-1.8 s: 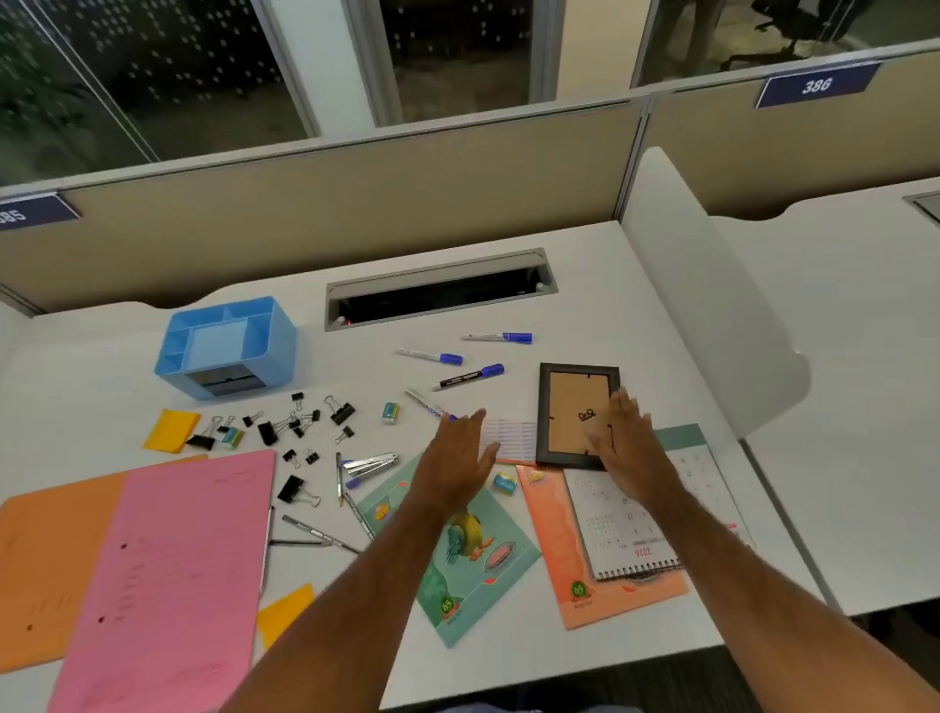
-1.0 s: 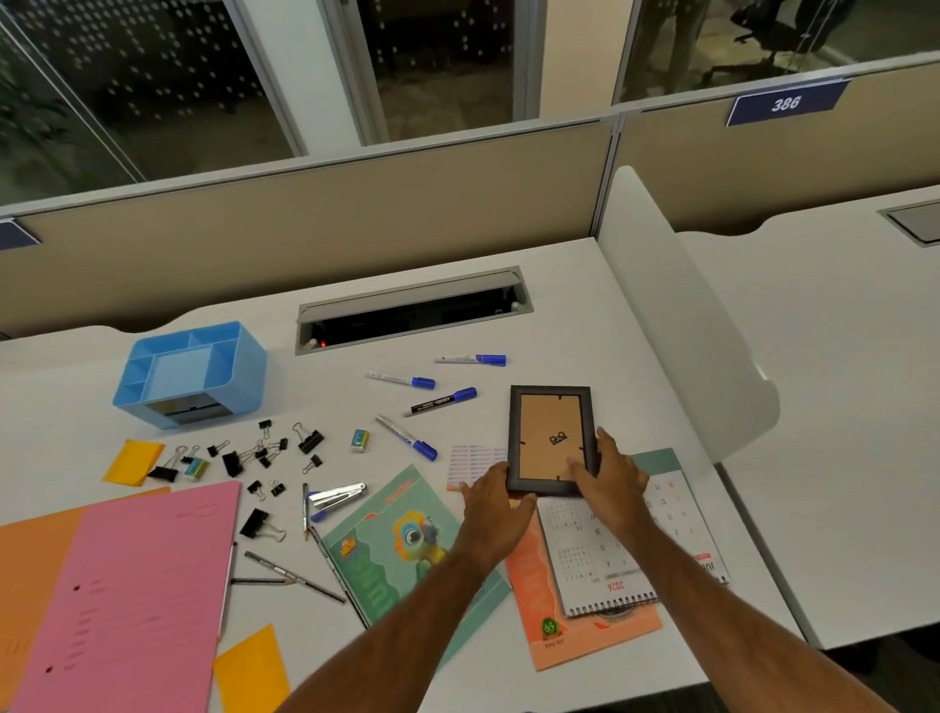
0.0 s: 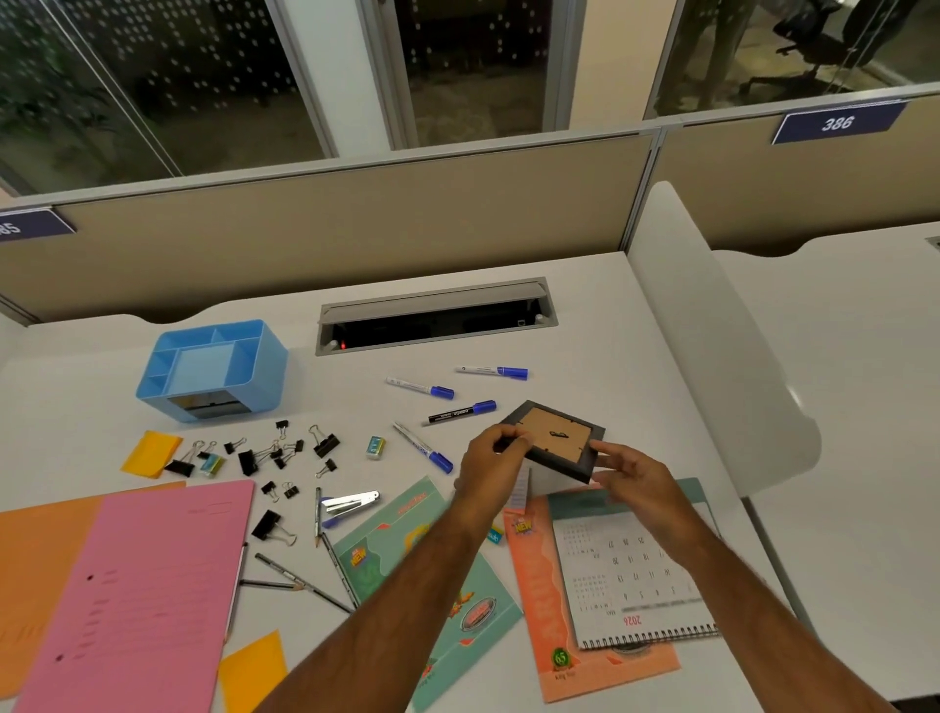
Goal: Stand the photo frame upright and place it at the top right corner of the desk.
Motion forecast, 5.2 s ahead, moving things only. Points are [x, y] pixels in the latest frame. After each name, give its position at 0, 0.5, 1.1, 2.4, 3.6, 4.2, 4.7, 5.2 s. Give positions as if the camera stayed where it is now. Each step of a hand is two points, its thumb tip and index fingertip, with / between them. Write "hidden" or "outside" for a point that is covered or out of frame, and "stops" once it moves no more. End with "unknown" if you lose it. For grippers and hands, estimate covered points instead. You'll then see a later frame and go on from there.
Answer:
dark brown photo frame: [552, 437] [547, 422] [554, 423] [580, 290] [608, 218] stops
left hand: [530, 431]/[531, 433] [521, 404]/[520, 398] [490, 406]/[499, 402] [536, 285]/[530, 277] [573, 213]/[563, 208] [582, 215]/[570, 211] [591, 227]/[574, 215] [596, 231]/[574, 215]
right hand: [597, 472]/[591, 446] [579, 437]/[577, 423] [606, 401]/[595, 399] [607, 311]/[621, 294] [612, 243]/[641, 225] stops

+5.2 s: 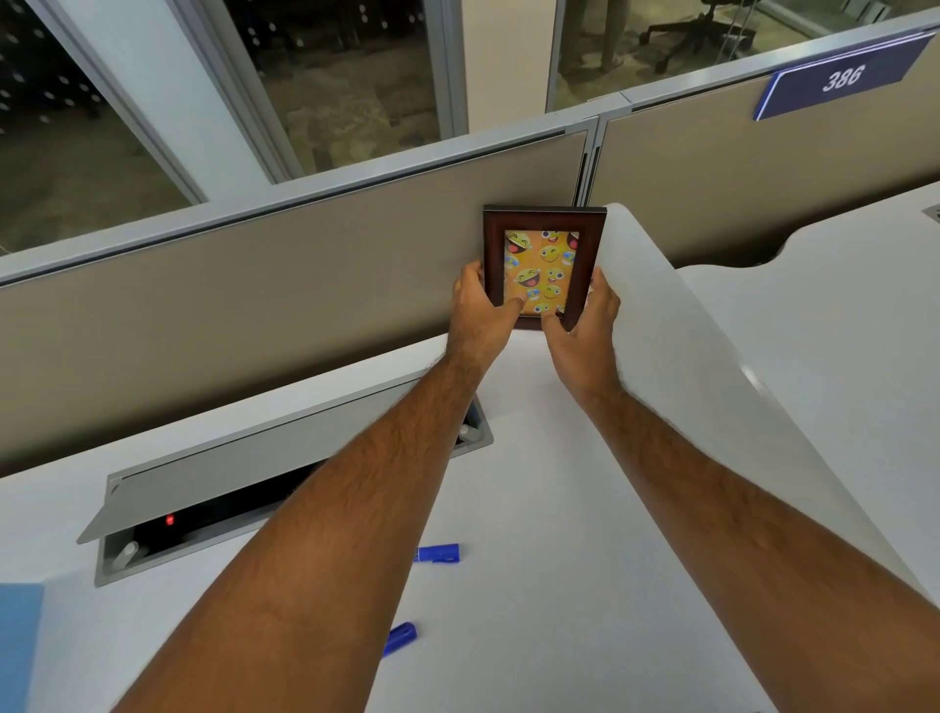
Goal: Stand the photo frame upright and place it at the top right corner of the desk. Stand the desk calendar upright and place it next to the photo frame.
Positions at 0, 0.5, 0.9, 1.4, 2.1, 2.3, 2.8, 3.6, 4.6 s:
left hand: [523, 290]/[486, 266] [497, 316]/[450, 272] [465, 377]/[422, 327] [460, 523]/[416, 458] outside outside outside outside outside
right hand: [544, 311]/[593, 272] [546, 346]/[596, 309] [536, 392]/[584, 348] [527, 539]/[565, 466] outside/[630, 711] outside outside outside outside

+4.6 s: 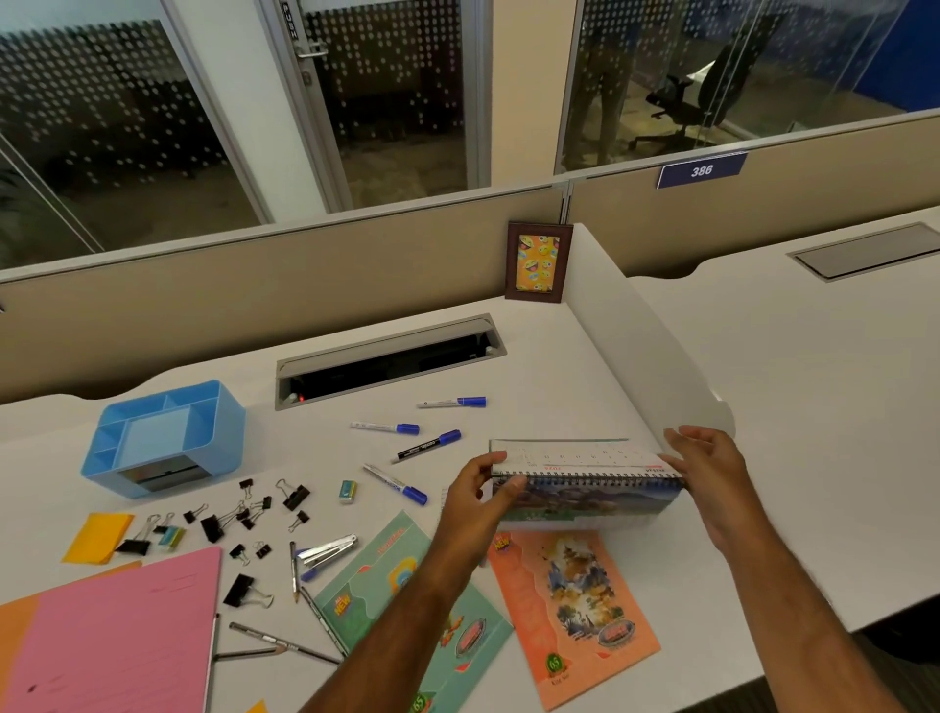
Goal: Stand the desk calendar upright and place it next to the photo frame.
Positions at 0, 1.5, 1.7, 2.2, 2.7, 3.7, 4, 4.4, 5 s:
spiral desk calendar: [583, 481] [519, 444] [522, 441] [525, 425] [541, 384] [544, 361] stops
left hand: [525, 472]/[509, 450] [440, 387]/[444, 402] [440, 379]/[448, 398] [446, 348]/[455, 364] [474, 306]/[475, 317] [486, 296]/[487, 307] [484, 301]/[484, 313] [482, 304]/[480, 319] [473, 320]/[466, 332]
right hand: [667, 431]/[677, 428] [607, 402]/[576, 414] [611, 393]/[578, 414] [605, 383]/[586, 401] [618, 338]/[600, 353] [608, 331]/[591, 343] [609, 336]/[589, 353] [616, 341]/[588, 354] [625, 360]/[614, 378]

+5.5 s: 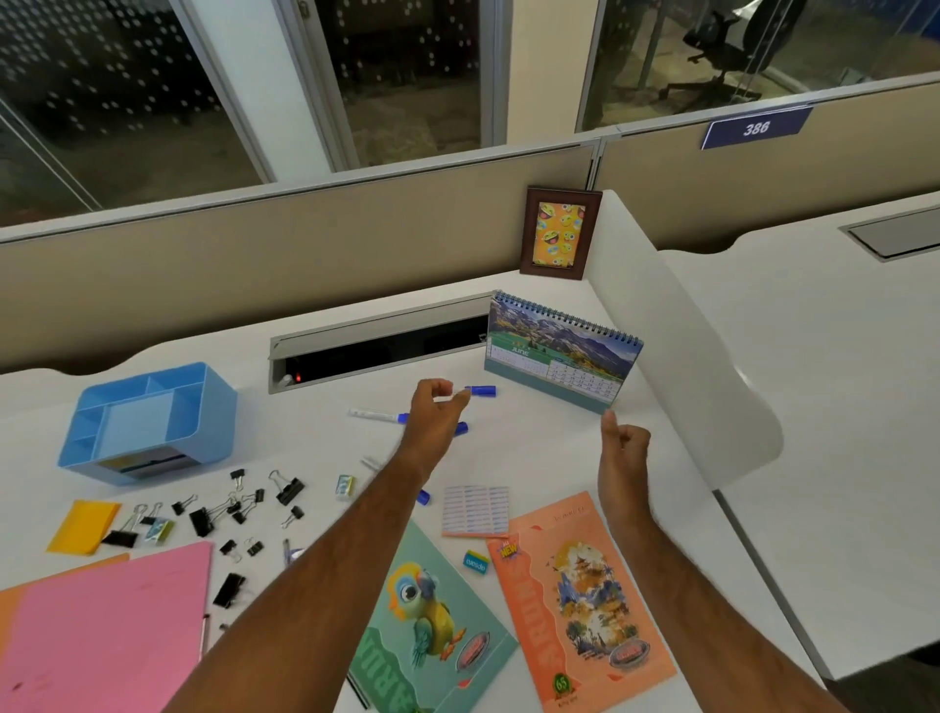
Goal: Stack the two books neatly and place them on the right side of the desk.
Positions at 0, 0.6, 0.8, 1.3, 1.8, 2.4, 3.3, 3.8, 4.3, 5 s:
orange book: [580, 601] [580, 601] [580, 601] [565, 595] [578, 594] [601, 602] [488, 572] [500, 569] [513, 572] [514, 578]
green book with parrot cover: [421, 625] [421, 625] [421, 625] [421, 625] [421, 625] [421, 625] [421, 625] [405, 624] [412, 614] [426, 606]
left hand: [464, 388]/[453, 388] [464, 539]/[458, 533] [488, 574]/[476, 567] [512, 598]/[497, 586] [525, 602]/[510, 588] [559, 589]/[558, 574] [387, 587]/[383, 577] [399, 642]/[361, 639] [388, 617]/[343, 627] [411, 583]/[343, 607]
right hand: [608, 416]/[608, 436] [561, 538]/[579, 519] [561, 564]/[581, 529] [561, 594]/[598, 532] [572, 584]/[609, 530] [585, 564]/[615, 534] [507, 565]/[511, 547] [519, 561]/[522, 544] [535, 564]/[537, 545] [533, 566]/[535, 553]

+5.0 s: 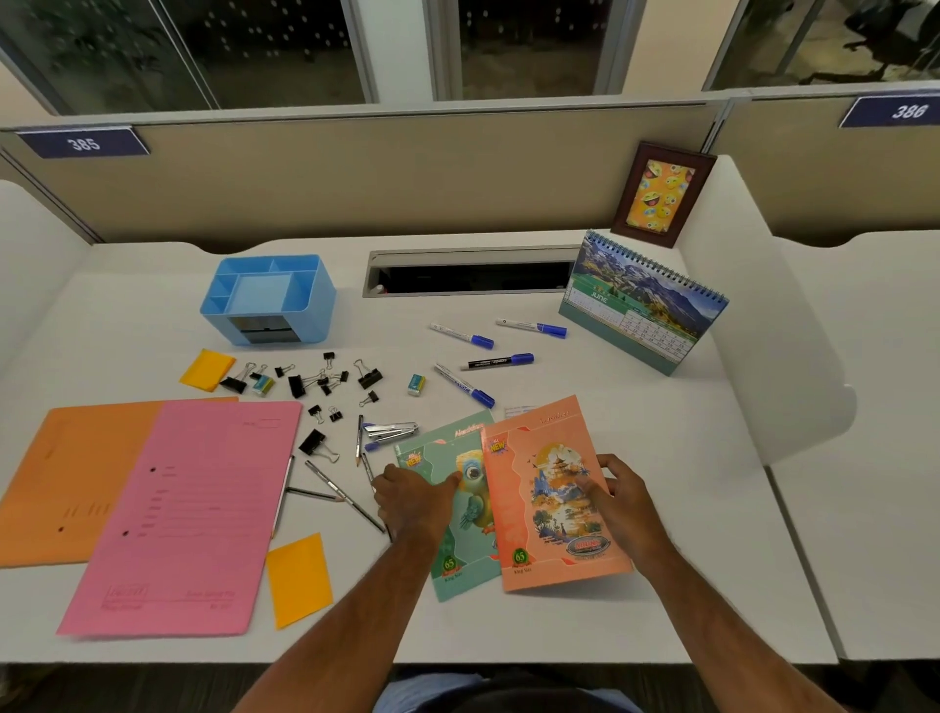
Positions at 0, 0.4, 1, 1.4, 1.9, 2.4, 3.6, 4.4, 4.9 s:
orange book: [552, 494] [558, 486] [562, 475] [564, 465] [548, 454] [549, 434] [479, 438] hidden hidden
green book with parrot cover: [466, 504] [470, 501] [462, 492] [417, 471] [461, 459] [476, 458] [472, 460] [515, 442] [599, 455]
left hand: [462, 471]/[401, 477] [468, 470]/[408, 472] [425, 456]/[421, 447] [383, 423]/[385, 425] [412, 409]/[415, 406] [427, 412]/[438, 415] [421, 468]/[423, 446] [473, 441]/[460, 422] [572, 448]/[558, 420]
right hand: [577, 476]/[580, 467] [581, 467]/[587, 459] [588, 459]/[594, 450] [592, 450]/[597, 441] [553, 440]/[556, 431] [538, 423]/[535, 419] [507, 467]/[519, 434] [558, 449]/[575, 429] [641, 452]/[653, 430]

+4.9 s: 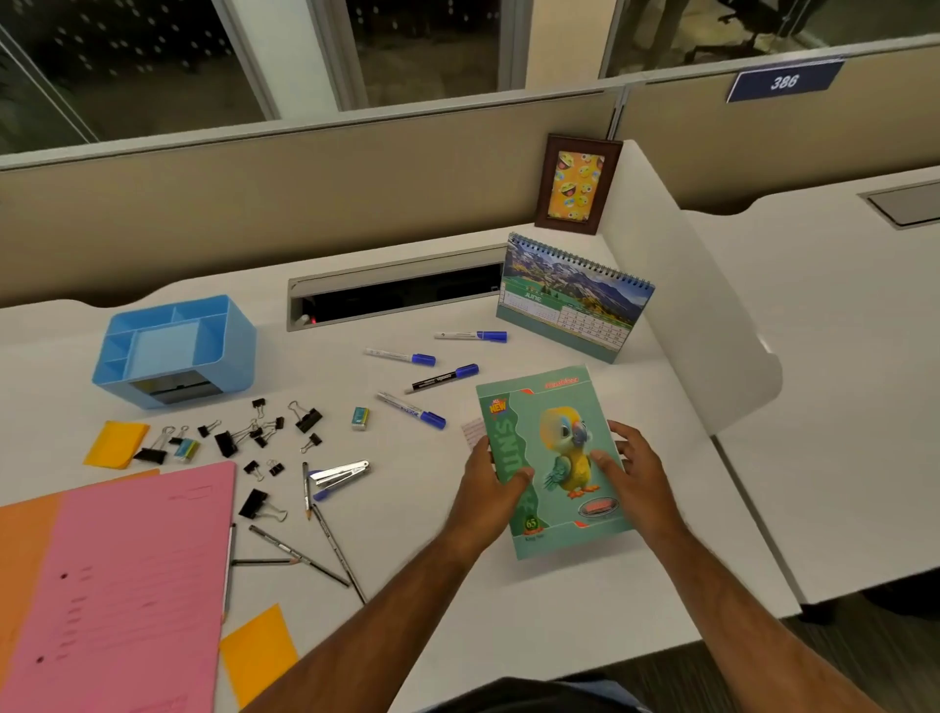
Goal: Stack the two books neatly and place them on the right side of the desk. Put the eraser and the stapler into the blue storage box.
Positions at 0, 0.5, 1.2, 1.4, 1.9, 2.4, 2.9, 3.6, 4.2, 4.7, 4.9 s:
green book with parrot cover: [557, 462] [611, 465] [613, 461] [614, 463] [615, 463] [618, 456] stops
eraser in blue-green sleeve: hidden [499, 486] [499, 486] [499, 486] [499, 486] [499, 486] [499, 486] [491, 488] [401, 467] [274, 412] [212, 381]
left hand: [529, 462]/[511, 435] [583, 470]/[574, 447] [598, 473]/[578, 457] [601, 476]/[583, 463] [592, 483]/[573, 461] [580, 492]/[547, 458] [453, 491]/[443, 460] [289, 529]/[267, 488] [191, 507]/[158, 483] [184, 505]/[149, 485] [185, 506]/[147, 484]
right hand: [596, 450]/[604, 426] [650, 452]/[654, 429] [652, 449]/[656, 426] [649, 449]/[653, 425] [648, 448]/[659, 426] [651, 458]/[668, 438] [561, 488]/[567, 466] [483, 500]/[475, 474] [395, 473]/[394, 451] [270, 420]/[264, 398] [209, 391]/[208, 371]

